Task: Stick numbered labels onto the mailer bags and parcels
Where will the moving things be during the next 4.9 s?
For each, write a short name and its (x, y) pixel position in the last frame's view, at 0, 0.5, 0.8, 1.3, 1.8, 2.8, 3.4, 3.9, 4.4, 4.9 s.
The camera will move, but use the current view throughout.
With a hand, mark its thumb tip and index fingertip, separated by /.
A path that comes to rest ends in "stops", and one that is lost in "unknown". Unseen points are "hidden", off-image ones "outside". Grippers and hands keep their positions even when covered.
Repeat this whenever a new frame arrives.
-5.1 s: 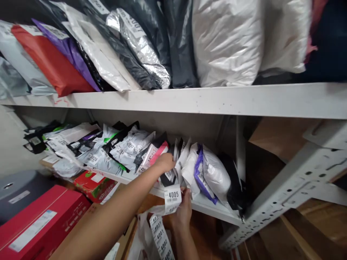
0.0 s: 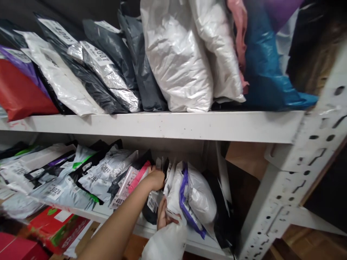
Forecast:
strip of numbered labels: hidden hidden hidden (162, 251) (168, 252) (162, 250) (163, 255) outside (144, 259) outside
label 4005: hidden hidden hidden (162, 231) (169, 226) (171, 221) (172, 227) (160, 241) (152, 222) (147, 211)
label 4006: hidden hidden hidden hidden hidden hidden hidden hidden (150, 241) (156, 255)
white mailer with printed waybill: hidden (161, 183) (160, 186) (158, 191) (156, 196) (153, 194) stops
left hand: (162, 183)/(162, 182) (156, 190)/(160, 195) (156, 190)/(160, 183) (151, 194)/(160, 183) (152, 189)/(153, 185) (146, 189)/(143, 199) (145, 188)/(142, 198) (154, 230)/(147, 230) (147, 225)/(146, 224) (141, 211)/(138, 209)

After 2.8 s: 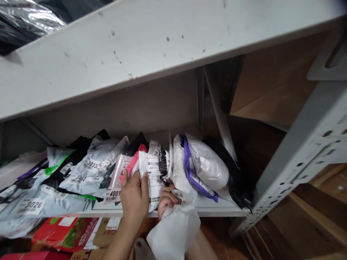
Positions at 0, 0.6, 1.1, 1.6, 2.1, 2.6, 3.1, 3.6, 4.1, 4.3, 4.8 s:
strip of numbered labels: (175, 230) (177, 236) (159, 257) (154, 252) (168, 254) outside (154, 246) (152, 237) (154, 239) (155, 247) outside
label 4005: (179, 198) (181, 204) (170, 224) (156, 208) (149, 197) (143, 187) stops
label 4006: hidden hidden hidden (158, 230) (168, 245) hidden hidden hidden hidden hidden hidden
white mailer with dark corner: (152, 157) (152, 157) (152, 157) (152, 157) (152, 157) (152, 157) (151, 168) (142, 172) stops
white mailer with printed waybill: (152, 177) (151, 177) (150, 177) (150, 177) (150, 177) (156, 171) (156, 175) (161, 177) (160, 176) (156, 174) (156, 178)
left hand: (143, 174)/(141, 186) (141, 173)/(140, 185) (160, 216)/(153, 217) (150, 214)/(151, 211) (139, 200)/(138, 198) (156, 212)/(165, 188) (146, 167)/(146, 170) (134, 180)/(136, 189) (136, 180)/(136, 189) stops
right hand: (168, 189)/(170, 188) (176, 189)/(174, 193) (176, 195)/(174, 206) (159, 200)/(160, 202) (167, 225)/(167, 227) (162, 207)/(165, 191) (160, 202)/(164, 183) (163, 197)/(170, 184) (162, 196)/(168, 185) (151, 208)/(163, 188) (167, 202)/(166, 212)

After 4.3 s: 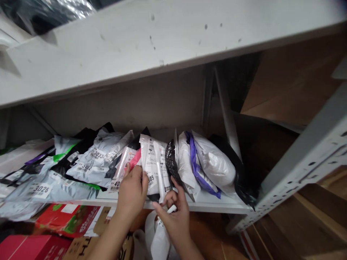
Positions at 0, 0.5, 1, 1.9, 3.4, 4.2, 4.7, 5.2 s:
strip of numbered labels: (160, 235) (160, 248) (158, 247) (165, 236) (163, 255) (163, 248) (184, 246) (189, 250)
label 4006: hidden hidden hidden (179, 219) hidden (168, 215) (193, 223) hidden
white mailer with dark corner: (149, 165) (149, 165) (148, 165) (150, 151) hidden hidden hidden (141, 172)
left hand: (143, 171)/(143, 180) (144, 171)/(141, 179) (144, 171)/(139, 180) (159, 165)/(156, 166) (150, 165)/(148, 169) (153, 165)/(149, 169) (160, 176)/(152, 169) (179, 239)/(185, 246)
right hand: (157, 199)/(168, 181) (172, 194)/(171, 204) (169, 194)/(169, 206) (178, 186)/(169, 189) (174, 186)/(171, 198) (176, 189)/(176, 195) (191, 191)/(183, 195) (200, 196)/(189, 199)

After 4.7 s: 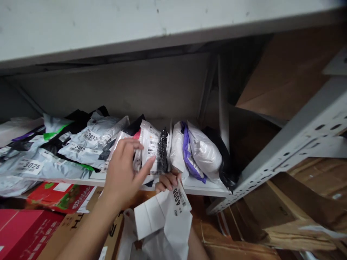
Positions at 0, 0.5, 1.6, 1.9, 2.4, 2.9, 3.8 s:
strip of numbered labels: (169, 217) (173, 219) (153, 211) (149, 223) (144, 216) (144, 214) (161, 203)
label 4006: (178, 199) hidden (152, 192) (152, 201) (152, 181) (150, 168) hidden
label 4007: hidden hidden hidden (149, 223) (147, 200) (148, 184) (164, 169)
label 4008: hidden hidden hidden (148, 232) (144, 218) (145, 202) (161, 185)
label 4010: hidden hidden hidden hidden (142, 230) (143, 220) (161, 203)
white mailer with printed waybill: (150, 148) (150, 148) (150, 148) (150, 148) (150, 148) (148, 143) (150, 136)
left hand: (152, 158)/(145, 152) (165, 211)/(170, 216) (134, 182)/(139, 190) (137, 198)/(143, 207) (146, 183)/(139, 199) (144, 164)/(147, 162) (156, 154)/(159, 150)
right hand: (180, 173)/(173, 177) (187, 177)/(177, 180) (155, 206)/(165, 165) (145, 210)/(148, 191) (152, 184)/(149, 187) (150, 179)/(149, 181) (164, 172)/(160, 168)

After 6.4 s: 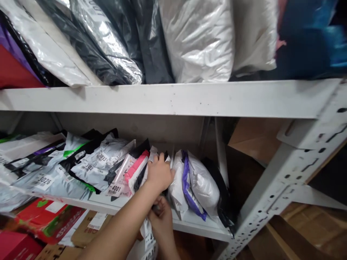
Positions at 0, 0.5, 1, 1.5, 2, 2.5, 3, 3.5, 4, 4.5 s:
strip of numbered labels: (148, 237) (175, 233) (159, 233) (161, 218) (156, 231) (155, 230) (167, 225) (184, 240) (172, 243) (176, 250)
label 4008: hidden hidden hidden (161, 202) (160, 200) (163, 192) (164, 193) hidden hidden hidden
label 4010: hidden hidden hidden (162, 219) (158, 216) (162, 207) (166, 207) (183, 227) (184, 203) hidden
white mailer with printed waybill: (152, 157) (156, 156) (158, 156) (159, 158) (159, 161) (158, 161) (154, 166) stops
shiny black mailer: (165, 157) (163, 158) (160, 160) hidden hidden hidden hidden (160, 163) (160, 163) hidden
flat white mailer: (171, 168) (171, 168) (171, 168) (167, 163) (168, 162) (167, 162) (167, 163) (170, 159) (167, 163) (169, 157)
soft white mailer: (177, 184) (177, 184) (177, 184) (177, 184) (177, 184) (177, 184) (177, 184) (178, 174) (174, 175) (178, 183)
left hand: (172, 168)/(168, 167) (166, 167)/(165, 172) (162, 172)/(160, 181) (164, 174)/(158, 178) (164, 180)/(165, 185) (164, 187)/(165, 185) (163, 184)/(166, 185) (178, 179)/(179, 168) (173, 183)/(177, 179) (185, 176)/(179, 177)
right hand: (146, 207)/(150, 204) (174, 196)/(165, 208) (157, 250)/(159, 235) (167, 200)/(158, 200) (166, 200)/(160, 200) (167, 192)/(161, 197) (167, 196)/(159, 203) (182, 237)/(180, 225) (183, 206)/(181, 195) (191, 210)/(190, 193)

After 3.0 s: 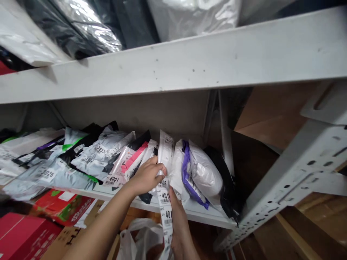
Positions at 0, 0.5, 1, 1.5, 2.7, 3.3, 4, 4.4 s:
strip of numbered labels: (166, 215) (182, 231) (170, 233) (174, 240) (168, 209) (173, 218) (182, 239) (185, 227)
label 4010: (165, 197) (181, 218) (183, 194) hidden (175, 184) (176, 181) (177, 182) hidden
soft white mailer: (177, 172) (177, 164) (173, 166) (178, 173) (176, 156) (176, 157) (175, 168) (175, 174)
purple mailer: (188, 176) (188, 176) (188, 176) (188, 176) (188, 176) (188, 176) (185, 166) (185, 166)
left hand: (162, 175)/(165, 176) (177, 169)/(178, 158) (171, 173)/(177, 169) (185, 166)/(179, 167) (180, 176)/(179, 180) (179, 175)/(176, 180) (179, 166)/(182, 165) (182, 173)/(186, 175)
right hand: (166, 187)/(158, 193) (179, 228)/(178, 215) (181, 197)/(180, 186) (190, 201)/(190, 183) (178, 181)/(173, 180) (179, 185)/(173, 188) (189, 195)/(187, 192) (200, 190)/(192, 180)

